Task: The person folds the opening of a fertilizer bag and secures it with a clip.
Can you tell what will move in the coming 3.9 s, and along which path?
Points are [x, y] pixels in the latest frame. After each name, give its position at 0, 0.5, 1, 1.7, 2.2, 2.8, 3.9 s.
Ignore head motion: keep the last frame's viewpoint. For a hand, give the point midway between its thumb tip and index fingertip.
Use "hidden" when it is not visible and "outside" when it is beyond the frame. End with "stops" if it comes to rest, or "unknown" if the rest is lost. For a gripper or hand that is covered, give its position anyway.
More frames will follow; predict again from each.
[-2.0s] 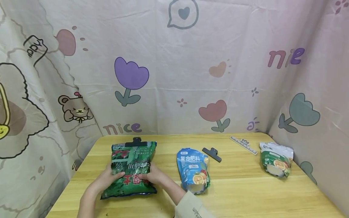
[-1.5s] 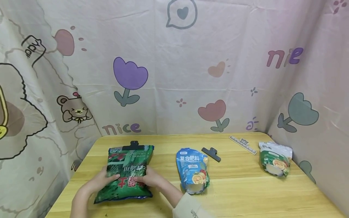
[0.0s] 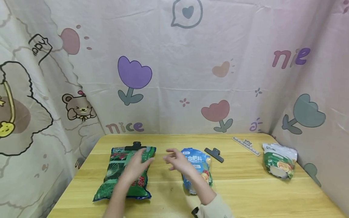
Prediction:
blue fertilizer pouch: [197, 170] [197, 170] [196, 171] [195, 172] [194, 170] [193, 167] [191, 162]
left hand: [146, 155] [177, 167] [182, 173] [183, 172] [181, 172] [179, 169] [179, 163]
right hand: [161, 155] [201, 156] [202, 171] [201, 170] [200, 168] [201, 164] [199, 160]

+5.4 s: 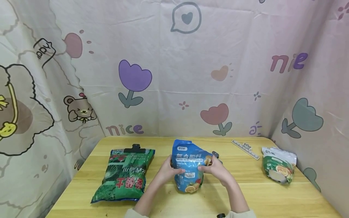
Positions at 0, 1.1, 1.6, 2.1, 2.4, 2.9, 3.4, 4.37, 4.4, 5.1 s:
left hand: [177, 164] [179, 158] [177, 156] [177, 157] [174, 151] [185, 163] [184, 163] [178, 163] stops
right hand: [198, 166] [198, 163] [199, 160] [198, 157] [199, 156] [204, 162] [204, 161] [203, 162] stops

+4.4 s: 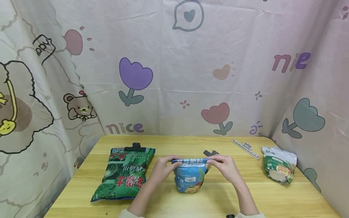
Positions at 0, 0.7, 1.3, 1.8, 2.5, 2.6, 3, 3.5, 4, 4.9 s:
left hand: [179, 163] [180, 163] [187, 163] [187, 163] [182, 163] [182, 163] [177, 165] [178, 164] [185, 163] [182, 162]
right hand: [204, 162] [202, 162] [190, 163] [191, 163] [197, 164] [197, 164] [202, 164] [203, 164] [191, 163] [188, 163]

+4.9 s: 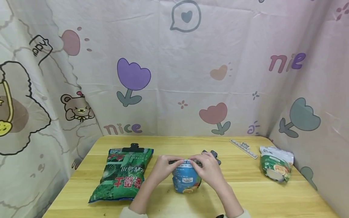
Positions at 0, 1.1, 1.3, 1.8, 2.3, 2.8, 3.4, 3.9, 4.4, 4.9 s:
left hand: [181, 162] [183, 162] [180, 162] [178, 162] [176, 162] [173, 163] [182, 165] [181, 166] stops
right hand: [186, 163] [188, 162] [191, 163] [195, 162] [197, 162] [201, 164] [187, 165] [188, 165] [194, 169] [191, 168]

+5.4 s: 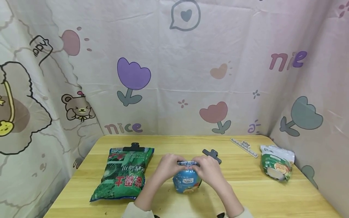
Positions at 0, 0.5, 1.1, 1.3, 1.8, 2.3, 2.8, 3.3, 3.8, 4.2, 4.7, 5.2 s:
left hand: [185, 169] [184, 169] [181, 169] [181, 169] [180, 168] [177, 168] [180, 166] [186, 169] [185, 170] [181, 169] [185, 166] [183, 165]
right hand: [188, 169] [188, 168] [193, 169] [194, 168] [195, 167] [199, 166] [194, 164] [190, 169] [190, 168] [193, 168] [189, 167] [190, 165]

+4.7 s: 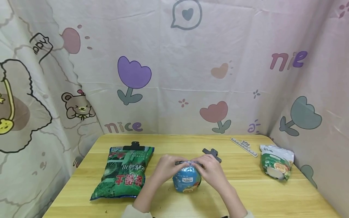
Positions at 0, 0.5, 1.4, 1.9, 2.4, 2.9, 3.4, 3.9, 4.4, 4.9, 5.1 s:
black bag clip: [213, 154] [213, 154] [213, 154] [213, 154] [213, 154] [211, 154] [212, 156] [206, 144] [203, 141] [205, 146] [203, 148]
left hand: [185, 165] [184, 164] [175, 164] [173, 164] stops
right hand: [189, 166] [190, 164] [199, 164] [202, 164] [205, 153] [212, 152] [212, 153] [207, 142] [207, 140] [208, 145] [206, 149]

